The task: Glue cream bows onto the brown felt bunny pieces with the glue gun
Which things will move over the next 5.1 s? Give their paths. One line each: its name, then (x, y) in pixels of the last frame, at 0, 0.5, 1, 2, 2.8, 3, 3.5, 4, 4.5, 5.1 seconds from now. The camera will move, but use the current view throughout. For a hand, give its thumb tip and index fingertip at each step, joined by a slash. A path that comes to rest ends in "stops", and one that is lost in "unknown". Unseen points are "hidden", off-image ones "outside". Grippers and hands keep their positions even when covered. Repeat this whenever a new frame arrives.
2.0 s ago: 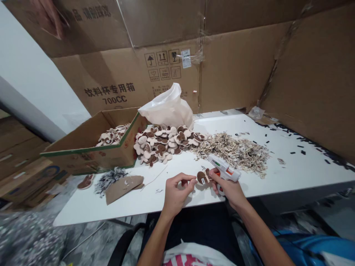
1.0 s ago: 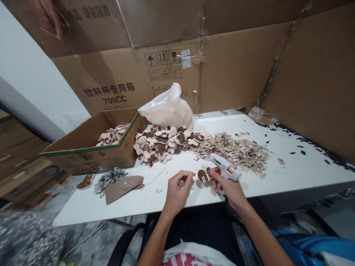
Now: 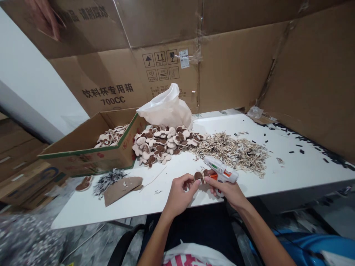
left hand: (200, 181)/(200, 185) (201, 182)/(200, 187) (201, 182)/(200, 187) (199, 184)/(197, 188) (184, 175)/(186, 186) (188, 175)/(191, 185) (198, 182)/(195, 181) (195, 181)/(195, 181) (200, 181)/(200, 189) (199, 181)/(198, 190)
right hand: (206, 178)/(207, 175) (205, 178)/(208, 177) (205, 179)/(207, 178) (203, 180)/(204, 182) (206, 177)/(209, 175) (205, 177)/(208, 176) (205, 177)/(208, 178) (206, 178)/(208, 177) (204, 179)/(206, 180) (203, 179)/(205, 183)

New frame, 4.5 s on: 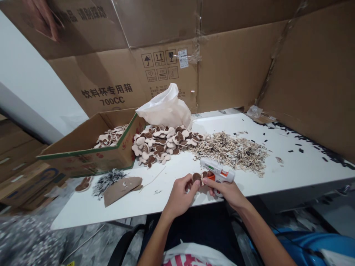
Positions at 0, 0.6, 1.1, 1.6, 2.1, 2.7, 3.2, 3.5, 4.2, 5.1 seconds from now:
brown felt bunny with cream bow: (199, 178) (198, 179) (199, 177) (199, 181) (201, 182) (199, 184) (199, 185) (198, 181) (188, 173) (179, 181)
left hand: (200, 181)/(199, 189) (198, 181)/(198, 190) (180, 174)/(183, 186) (196, 179)/(197, 177) (198, 183)/(199, 178) (201, 188)/(199, 193) (205, 190)/(203, 191) (201, 182)/(201, 186) (192, 177)/(185, 178) (191, 177)/(186, 174)
right hand: (204, 179)/(206, 180) (203, 179)/(204, 183) (204, 176)/(207, 178) (203, 180)/(204, 183) (206, 174)/(207, 176) (204, 176)/(206, 178) (205, 174)/(207, 178) stops

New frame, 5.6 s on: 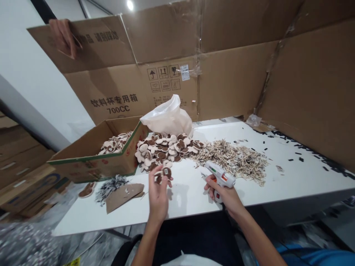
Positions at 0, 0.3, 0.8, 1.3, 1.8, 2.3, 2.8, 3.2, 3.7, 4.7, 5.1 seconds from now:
white hot glue gun: (220, 175) (221, 175) (227, 173) (229, 174) (230, 174) (227, 172) (223, 169) (224, 172) (223, 174) (221, 172) (215, 174)
brown felt bunny with cream bow: (163, 175) (74, 176) hidden hidden hidden hidden hidden hidden hidden hidden hidden
brown felt bunny piece: hidden hidden hidden hidden (180, 150) (177, 152) (177, 158) (180, 162) (183, 166) (201, 175) (200, 178)
left hand: (166, 175)/(162, 166) (97, 178)/(53, 178) (143, 151)/(146, 154) (180, 150)/(176, 142) (181, 152)/(183, 145) (181, 152)/(183, 146) (179, 158)/(182, 156) (183, 165)/(183, 162) (182, 167)/(179, 165) (202, 177)/(198, 179) (202, 175)/(200, 178)
right hand: (208, 178)/(208, 180) (208, 177)/(208, 178) (214, 174)/(213, 175) (217, 174)/(217, 179) (218, 172)/(210, 181) unknown

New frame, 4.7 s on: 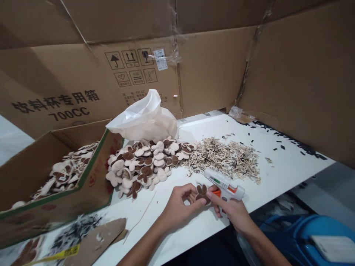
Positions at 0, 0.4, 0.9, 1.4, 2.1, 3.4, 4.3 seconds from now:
white hot glue gun: (225, 186) (219, 189) (225, 188) (225, 185) (224, 188) (218, 190) (218, 192)
brown felt bunny piece: (202, 195) (203, 199) (205, 201) (206, 197) (206, 200) (180, 173) (188, 178)
left hand: (206, 200)/(200, 201) (206, 198)/(202, 199) (205, 194)/(206, 200) (202, 193)/(201, 197) (205, 195)/(205, 198) (186, 178)/(182, 175) (192, 184)/(188, 179)
right hand: (208, 193)/(208, 194) (205, 194)/(206, 201) (208, 195)/(210, 204) (210, 191)/(209, 192) (207, 192)/(207, 197) (207, 192)/(206, 202) (207, 198)/(206, 213)

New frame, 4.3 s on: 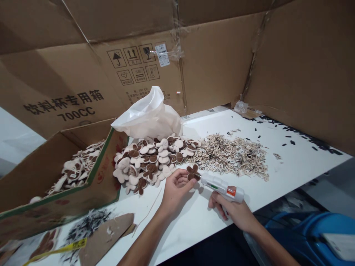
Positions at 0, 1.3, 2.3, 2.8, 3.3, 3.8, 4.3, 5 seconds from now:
white hot glue gun: (224, 188) (223, 188) (233, 181) (241, 178) (241, 179) (220, 184) (228, 180) (231, 180)
brown felt bunny piece: (193, 174) (192, 174) (201, 179) (215, 175) (216, 175) (202, 189) (199, 192) (199, 192)
small cream bow: hidden hidden hidden hidden hidden (186, 164) (194, 174) (210, 188)
left hand: (197, 180)/(193, 175) (196, 179)/(191, 175) (204, 186)/(200, 181) (196, 182)/(196, 176) (192, 165)/(192, 166) (186, 164)/(186, 167) (193, 177)/(193, 180) (207, 193)/(209, 196)
right hand: (213, 194)/(212, 208) (213, 194)/(215, 208) (214, 187)/(213, 186) (218, 181)/(220, 182) (220, 180)/(221, 178) (207, 190)/(209, 190) (210, 186)/(210, 186) (212, 189)/(213, 190)

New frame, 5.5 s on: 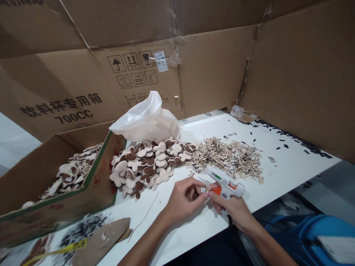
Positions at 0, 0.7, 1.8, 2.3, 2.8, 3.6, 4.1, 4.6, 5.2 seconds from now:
left hand: (207, 194)/(206, 190) (205, 191)/(205, 195) (205, 190)/(206, 189) (206, 192)/(208, 193) (205, 191)/(206, 195) (167, 184)/(172, 183) (80, 231)/(94, 218) (122, 213)/(116, 220) (207, 193)/(207, 190)
right hand: (208, 193)/(210, 193) (208, 192)/(209, 193) (209, 191)/(211, 195) (209, 191)/(210, 193) (210, 191)/(211, 197) (213, 192)/(214, 194) (212, 195)/(213, 195) (212, 194)/(215, 197) (210, 191)/(220, 204)

